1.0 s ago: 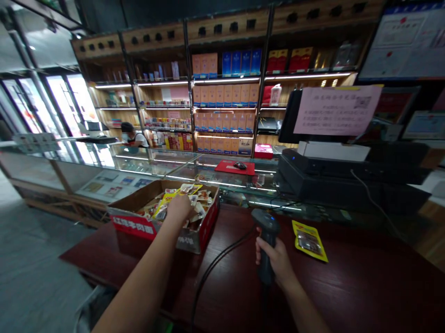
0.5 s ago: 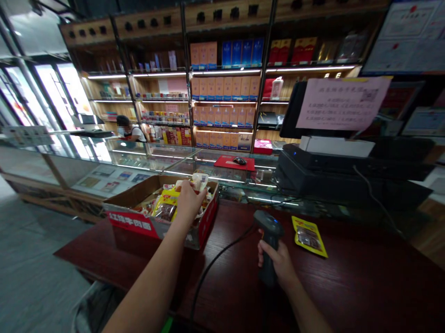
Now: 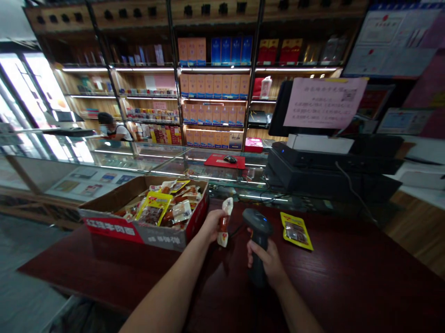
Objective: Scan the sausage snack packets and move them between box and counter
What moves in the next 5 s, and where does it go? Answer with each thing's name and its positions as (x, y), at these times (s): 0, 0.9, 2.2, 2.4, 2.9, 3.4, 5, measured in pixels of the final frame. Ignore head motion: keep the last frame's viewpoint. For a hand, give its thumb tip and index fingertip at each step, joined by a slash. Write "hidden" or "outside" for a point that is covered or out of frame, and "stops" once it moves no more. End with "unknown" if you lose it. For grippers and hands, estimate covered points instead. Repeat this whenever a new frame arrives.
black handheld barcode scanner: (259, 236) (258, 239) (341, 258) (324, 252) (261, 231) (257, 233) (259, 237)
white sausage snack packet: (225, 222) (225, 220) (288, 228) stops
left hand: (229, 212)/(229, 215) (230, 218)/(226, 217) (284, 221)/(281, 210) (274, 219)/(273, 209) (198, 190)/(194, 190) unknown
right hand: (249, 240)/(248, 231) (248, 241)/(248, 238) (327, 249)/(324, 250) (310, 246)/(309, 247) (252, 229)/(252, 224) (247, 233)/(248, 228) (247, 236)/(249, 233)

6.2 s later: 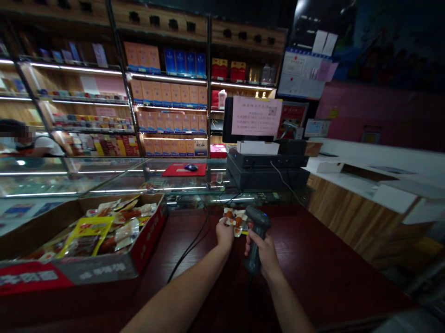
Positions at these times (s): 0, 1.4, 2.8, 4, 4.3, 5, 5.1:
black handheld barcode scanner: (257, 232) (208, 236) (204, 240) (261, 229) (265, 230) (207, 232) (204, 232)
white sausage snack packet: hidden hidden (175, 233) (235, 217) (239, 217) (229, 218) (229, 218)
yellow snack packet: (86, 238) (86, 238) (86, 238) (86, 238) (86, 238) (74, 239) (102, 229)
left hand: (233, 223)/(231, 216) (127, 223)/(130, 225) (172, 221)/(173, 223) (230, 209)/(231, 207) (234, 210)/(235, 208) (117, 211)/(111, 204) (99, 226)/(92, 221)
right hand: (248, 228)/(250, 226) (198, 238)/(201, 231) (194, 244)/(198, 240) (252, 225)/(253, 224) (257, 226)/(257, 224) (196, 233)/(201, 228) (192, 234)/(197, 229)

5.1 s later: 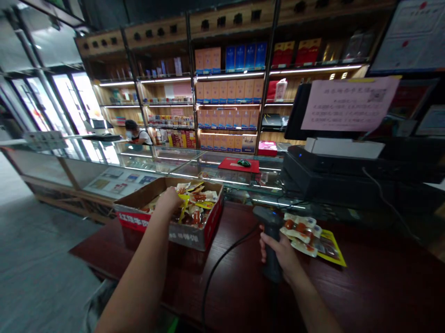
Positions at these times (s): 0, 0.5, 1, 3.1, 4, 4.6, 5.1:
black handheld barcode scanner: (271, 233) (271, 238) (268, 244) (368, 272) (272, 236) (276, 237) (276, 239)
yellow snack packet: (181, 203) (202, 192) (236, 207) (327, 235) (321, 239) stops
white sausage snack packet: hidden hidden hidden hidden hidden (229, 186) (239, 206)
left hand: (180, 200)/(176, 195) (196, 184)/(194, 185) (229, 201)/(229, 205) (312, 219)/(309, 211) (197, 193)/(194, 191) (218, 185)/(214, 188) (226, 209)/(226, 210)
right hand: (260, 232)/(261, 227) (261, 238)/(260, 232) (258, 247)/(257, 240) (349, 260)/(352, 268) (261, 234)/(262, 230) (266, 238)/(265, 231) (266, 239)/(265, 232)

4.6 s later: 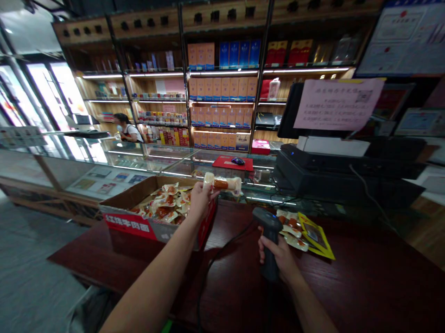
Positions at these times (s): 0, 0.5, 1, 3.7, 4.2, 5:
white sausage snack packet: (222, 184) (234, 205) (234, 206) (309, 224) stops
left hand: (212, 183)/(208, 186) (220, 207)/(220, 209) (221, 207)/(220, 209) unknown

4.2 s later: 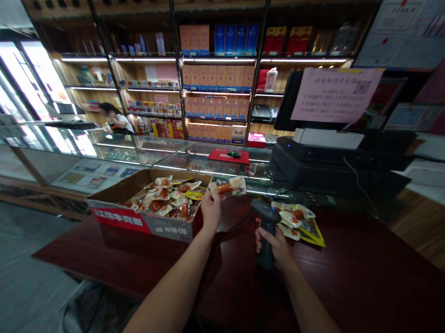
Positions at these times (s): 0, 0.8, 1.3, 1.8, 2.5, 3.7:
black handheld barcode scanner: (268, 226) (264, 229) (277, 227) (309, 233) (325, 240) (246, 222)
white sausage snack packet: (227, 188) (226, 197) (245, 198) (278, 209) hidden (320, 241)
left hand: (219, 191)/(219, 192) (217, 201)/(218, 201) (236, 198)/(234, 200) (273, 209)/(268, 205) (300, 223)/(303, 225) (178, 180)/(174, 181)
right hand: (258, 227)/(257, 220) (254, 229)/(256, 226) (268, 223)/(267, 219) (297, 229)/(295, 227) (312, 235)/(312, 233) (236, 223)/(237, 218)

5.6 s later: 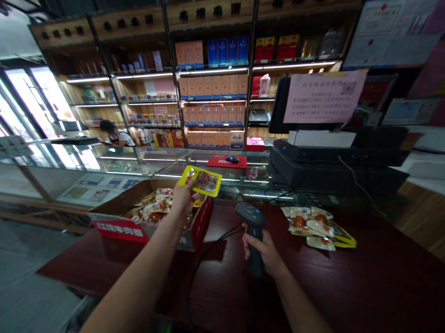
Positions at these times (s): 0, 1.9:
black handheld barcode scanner: (254, 230) (336, 249)
yellow snack packet: (201, 180) (280, 216)
left hand: (194, 179)/(192, 177) (277, 205)/(275, 205)
right hand: (245, 234)/(243, 227) (320, 240)/(319, 239)

